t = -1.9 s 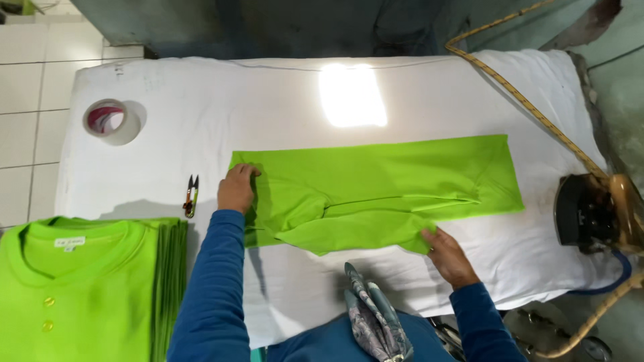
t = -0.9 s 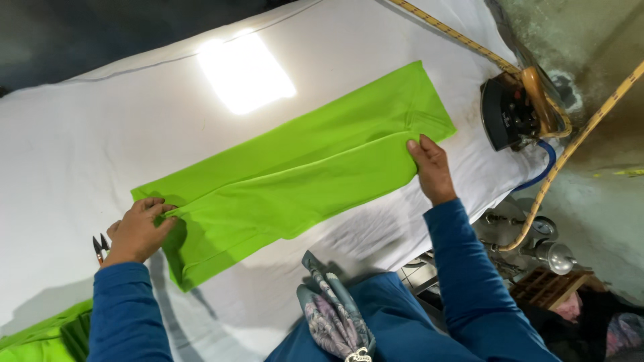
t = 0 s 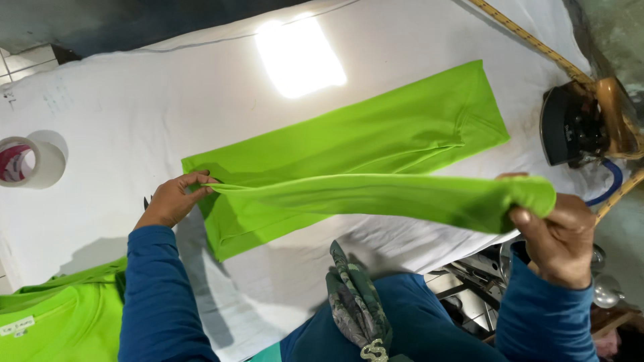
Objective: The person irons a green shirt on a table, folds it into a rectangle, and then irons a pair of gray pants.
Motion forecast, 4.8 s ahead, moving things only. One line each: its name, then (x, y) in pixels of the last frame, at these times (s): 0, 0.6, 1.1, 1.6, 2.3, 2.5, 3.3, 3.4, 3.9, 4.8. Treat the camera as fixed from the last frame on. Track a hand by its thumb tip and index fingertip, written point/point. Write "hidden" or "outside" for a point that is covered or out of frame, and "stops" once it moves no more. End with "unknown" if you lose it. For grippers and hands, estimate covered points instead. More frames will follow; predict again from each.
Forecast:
green long-sleeved shirt: (347, 166) (349, 156) (344, 155) (343, 159) (346, 162) (346, 162) (331, 160) (332, 158) (338, 159) (342, 159)
left hand: (212, 194)/(215, 189) (214, 183)/(212, 184) (235, 173)/(229, 161) (346, 186)/(313, 157) (345, 189)/(313, 158) (323, 184)/(290, 162) (283, 205)/(279, 201) (280, 198)/(278, 198) (273, 189)/(275, 192) (274, 179)/(273, 175)
right hand: (521, 229)/(513, 233) (503, 138)/(493, 136) (437, 108)/(437, 104) (424, 107)/(431, 105) (396, 133)/(404, 103) (399, 133)/(405, 104) (307, 217)/(303, 209) (297, 222)/(298, 208) (298, 214)/(304, 210) (308, 227)/(312, 230)

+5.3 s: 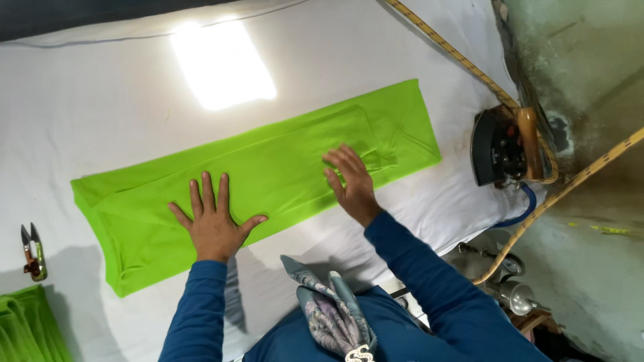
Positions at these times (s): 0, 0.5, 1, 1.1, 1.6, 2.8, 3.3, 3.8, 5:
steam iron with wooden handle: (505, 147) (505, 147) (505, 147) (505, 147) (494, 132) (194, 208) (236, 176) (327, 193) (416, 107)
left hand: (263, 222)/(226, 181) (140, 197)/(84, 192) (131, 205)/(70, 208) (144, 234)/(81, 245) (194, 309)/(153, 321) (196, 311)/(157, 318) (196, 303)/(154, 307) (258, 252)/(230, 230) (248, 253)/(221, 234)
right hand: (325, 177)/(322, 163) (335, 153)/(340, 123) (448, 119)/(458, 107) (497, 136)/(530, 117) (494, 124)/(506, 143) (213, 213)/(204, 205) (251, 176)/(249, 166) (347, 196)/(332, 189) (431, 113)/(431, 102)

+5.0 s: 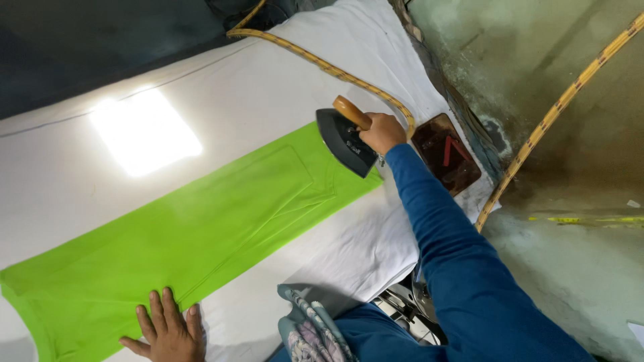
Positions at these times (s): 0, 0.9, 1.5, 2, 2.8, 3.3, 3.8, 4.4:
green long-sleeved shirt: (191, 241) (191, 241) (209, 233) (147, 261) (172, 256) (159, 260) (148, 266) (107, 276)
steam iron with wooden handle: (349, 136) (444, 148) (446, 153) stops
left hand: (193, 312)/(165, 296) (325, 212)/(310, 182) (326, 215)/(313, 183) (182, 232)/(213, 207) (213, 232)/(212, 224) (232, 227)/(198, 212) (247, 256)/(226, 232) (77, 358)/(90, 339)
right hand: (362, 140)/(361, 130) (448, 144)/(489, 120) (351, 171)/(362, 165) (211, 250)/(207, 201) (238, 201)/(229, 176) (287, 207)/(292, 195) (241, 246)/(248, 246) (136, 316)/(109, 293)

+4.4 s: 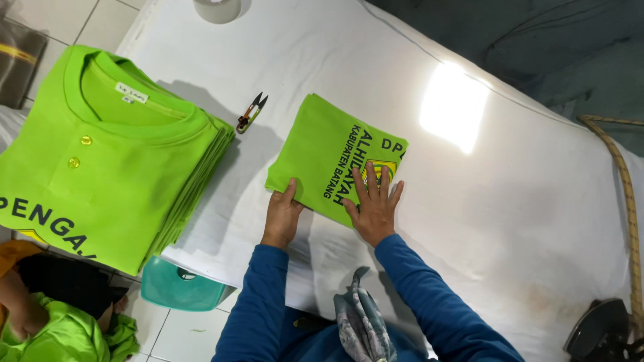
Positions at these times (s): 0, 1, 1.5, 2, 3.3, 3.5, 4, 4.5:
green long-sleeved shirt: (335, 159) (333, 173) (371, 173) (540, 269) (486, 245) stops
steam iron with wooden handle: (604, 334) (604, 334) (604, 334) (604, 334) (604, 334) (604, 334) (604, 334) (610, 348)
left hand: (294, 189)/(299, 184) (282, 197)/(270, 193) (327, 226)/(322, 187) (528, 201)/(559, 202) (449, 269)/(452, 247) (480, 254)/(481, 222) (457, 193)/(456, 182) (438, 244)/(426, 214)
right hand: (345, 206)/(354, 177) (313, 120)/(321, 104) (423, 145)/(425, 126) (545, 349)/(566, 344) (491, 276)/(517, 263) (499, 255)/(519, 241) (626, 351)/outside outside

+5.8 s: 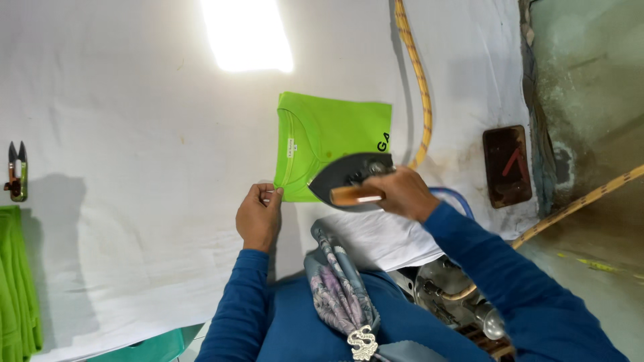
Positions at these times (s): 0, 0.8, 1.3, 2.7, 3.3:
green long-sleeved shirt: (330, 141) (339, 149) (339, 149) (292, 220) outside
steam iron with wooden handle: (352, 184) (295, 192) (485, 165) hidden hidden
left hand: (280, 198)/(275, 198) (214, 248)/(214, 239) (279, 230)/(263, 212) (247, 275)/(220, 253) unknown
right hand: (379, 204)/(370, 193) (311, 214)/(305, 198) (489, 175)/(496, 165) (327, 160)/(318, 144) outside

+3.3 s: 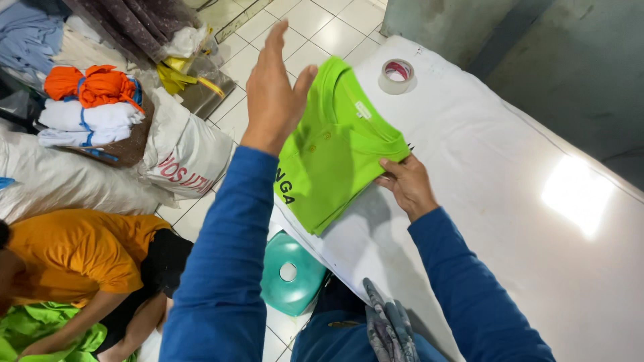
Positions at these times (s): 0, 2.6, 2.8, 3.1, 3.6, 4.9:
green long-sleeved shirt: (334, 146) hidden hidden hidden hidden (450, 187)
gray pants: hidden outside outside outside outside (614, 294)
right hand: (386, 167)/(389, 156) outside outside outside unknown

